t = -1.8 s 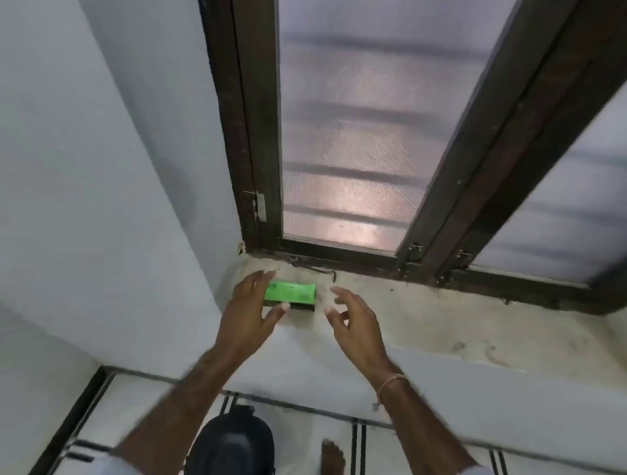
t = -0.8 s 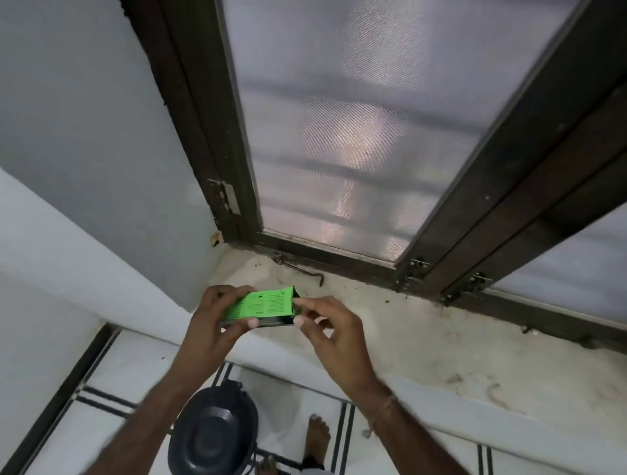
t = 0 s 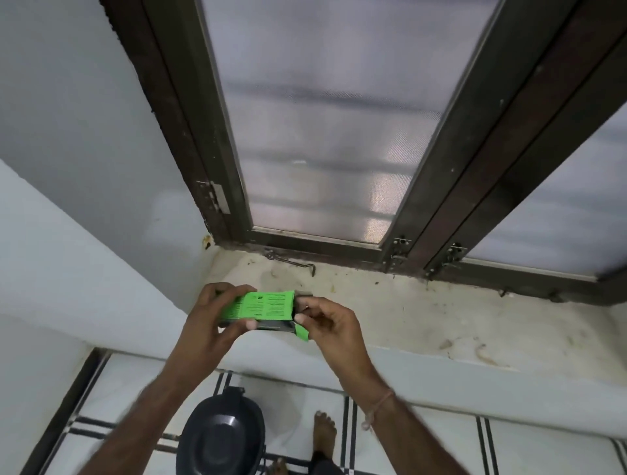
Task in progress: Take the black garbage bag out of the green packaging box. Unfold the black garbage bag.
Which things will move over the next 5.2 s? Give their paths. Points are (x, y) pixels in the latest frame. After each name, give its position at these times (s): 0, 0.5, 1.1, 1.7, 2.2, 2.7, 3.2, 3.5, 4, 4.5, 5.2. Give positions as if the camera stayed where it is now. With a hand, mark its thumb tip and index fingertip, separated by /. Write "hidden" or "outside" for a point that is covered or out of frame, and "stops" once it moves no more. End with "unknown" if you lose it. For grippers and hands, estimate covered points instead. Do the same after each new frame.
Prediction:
green packaging box: (260, 309) (259, 301) (267, 290) (253, 288) stops
black garbage bag: hidden (301, 300) (327, 284) (318, 273) (323, 292) (308, 297) (304, 294) (302, 293) (290, 301) (288, 315) (254, 360)
left hand: (253, 321)/(253, 293) (254, 314)/(253, 288) (276, 305)/(256, 260) (316, 252)/(318, 258) (318, 270)/(313, 244) (296, 263)/(304, 276) (304, 277)/(284, 298) (283, 283)/(278, 269) (272, 288)/(283, 286) (257, 298)/(263, 296) (217, 333)/(226, 332)
right hand: (297, 318)/(292, 304) (308, 300)/(305, 302) (358, 293)/(357, 286) (338, 255)/(338, 255) (336, 268)/(338, 266) (317, 287)/(320, 291) (318, 267)/(302, 278) (326, 284)/(325, 286) (302, 286)/(301, 283) (324, 274)/(313, 283) (284, 336)/(290, 339)

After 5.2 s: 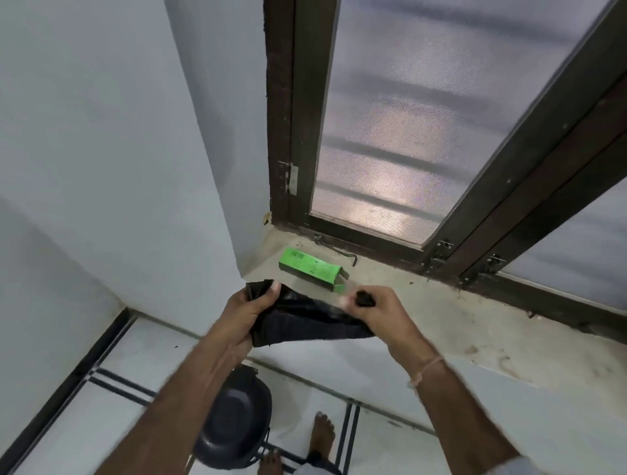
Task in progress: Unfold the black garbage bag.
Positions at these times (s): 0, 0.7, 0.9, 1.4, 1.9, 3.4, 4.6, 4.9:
black garbage bag: (307, 316) (317, 331) (319, 357) (315, 378) (299, 380) outside outside outside
left hand: (282, 285)/(284, 290) (283, 321)/(288, 315) (305, 333)/(308, 329) (296, 347)/(295, 357) (274, 362)/(275, 368) outside outside outside
right hand: (335, 301)/(339, 305) (365, 298)/(348, 312) (332, 333)/(354, 348) (338, 334)/(341, 356) (303, 353)/(317, 373) (33, 431)/(13, 436) outside outside

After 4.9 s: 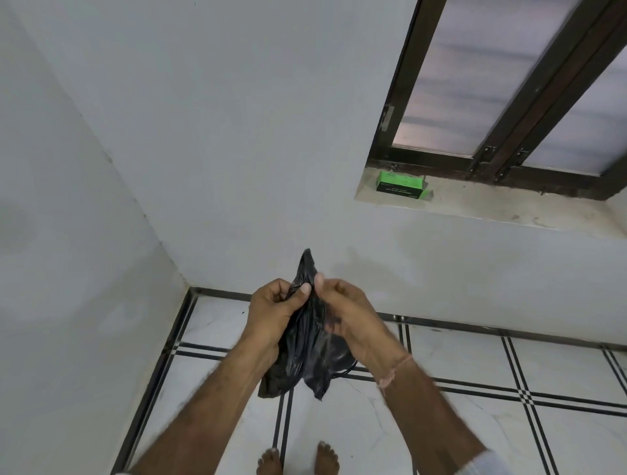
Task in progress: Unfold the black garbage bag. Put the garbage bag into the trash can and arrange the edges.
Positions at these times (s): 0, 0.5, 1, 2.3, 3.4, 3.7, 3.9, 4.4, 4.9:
black garbage bag: (306, 333) (309, 307) (316, 309) (316, 301) (295, 334) (297, 315) (301, 296) (324, 314) (326, 330)
left hand: (312, 284)/(304, 298) (266, 285)/(273, 290) (245, 315)/(255, 309) (246, 264)/(275, 270) (219, 320)/(235, 318) (231, 298)/(242, 290) (240, 280)/(250, 272) (286, 302)/(294, 298) (311, 320)/(315, 318)
right hand: (312, 276)/(310, 292) (344, 282)/(339, 286) (384, 290)/(378, 290) (358, 240)/(336, 257) (382, 291)/(356, 303) (367, 278)/(344, 284) (362, 262)/(343, 268) (362, 290)/(352, 292) (343, 316)/(339, 317)

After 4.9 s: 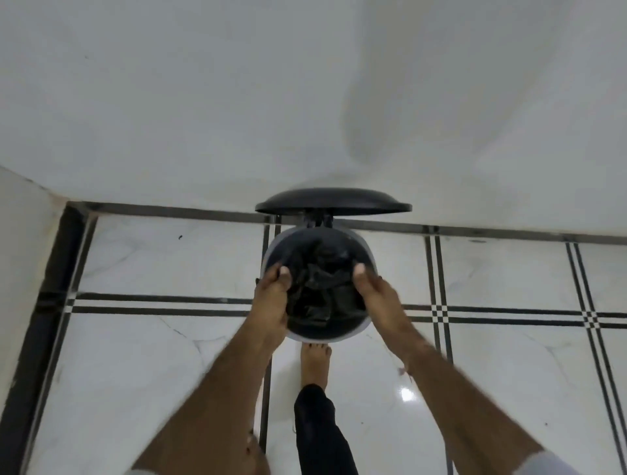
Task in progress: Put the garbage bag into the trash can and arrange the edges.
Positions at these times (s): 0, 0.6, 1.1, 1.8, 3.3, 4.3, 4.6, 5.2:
black garbage bag: (321, 286) (317, 284) (326, 292) (317, 266) (319, 270) (315, 279) stops
left hand: (288, 267)/(297, 260) (278, 277)/(284, 277) (311, 262)/(304, 249) (283, 224)/(278, 236) (259, 289)/(260, 297) (266, 309)/(267, 312) (266, 315)/(271, 316) (268, 317)/(271, 322)
right hand: (361, 258)/(348, 256) (356, 254)/(346, 253) (375, 260)/(368, 253) (362, 224)/(355, 231) (382, 293)/(378, 303) (330, 331)/(324, 334) (324, 332)/(318, 335) (323, 338)/(319, 344)

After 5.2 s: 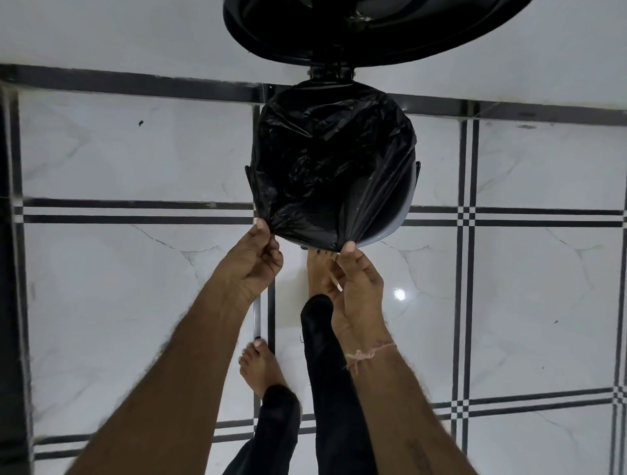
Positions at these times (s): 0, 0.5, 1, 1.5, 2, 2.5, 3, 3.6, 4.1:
black garbage bag: (331, 165) (331, 164) (325, 169) (323, 168) (325, 172) (329, 179) (328, 184) (325, 187) (327, 182)
left hand: (267, 219)/(271, 225) (268, 220)/(271, 223) (261, 199)/(269, 205) (261, 199)/(271, 202) (256, 192)/(272, 198) (255, 123)/(259, 143) (286, 86)/(284, 99) (299, 91)/(297, 108) (262, 94)/(274, 124)
right hand: (344, 244)/(338, 251) (343, 246)/(340, 244) (385, 203)/(387, 207) (389, 222)/(383, 218) (406, 191)/(394, 198) (409, 133)/(402, 144) (392, 93)/(388, 108) (369, 94)/(366, 111) (403, 113)/(394, 132)

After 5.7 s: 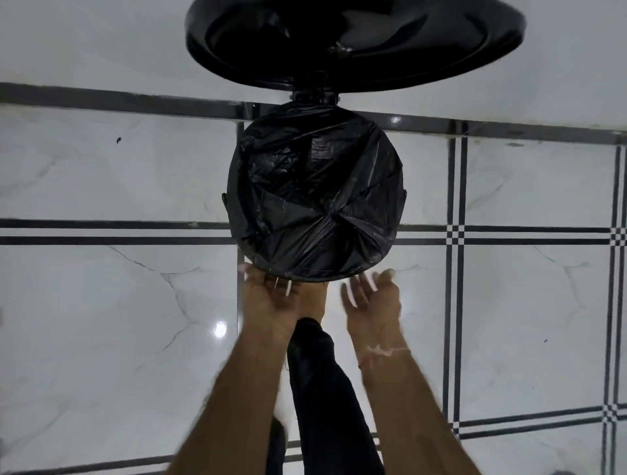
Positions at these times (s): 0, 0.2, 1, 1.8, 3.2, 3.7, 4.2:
black garbage bag: (315, 194) (313, 193) (318, 204) (316, 200) (318, 213) (311, 206) (308, 208)

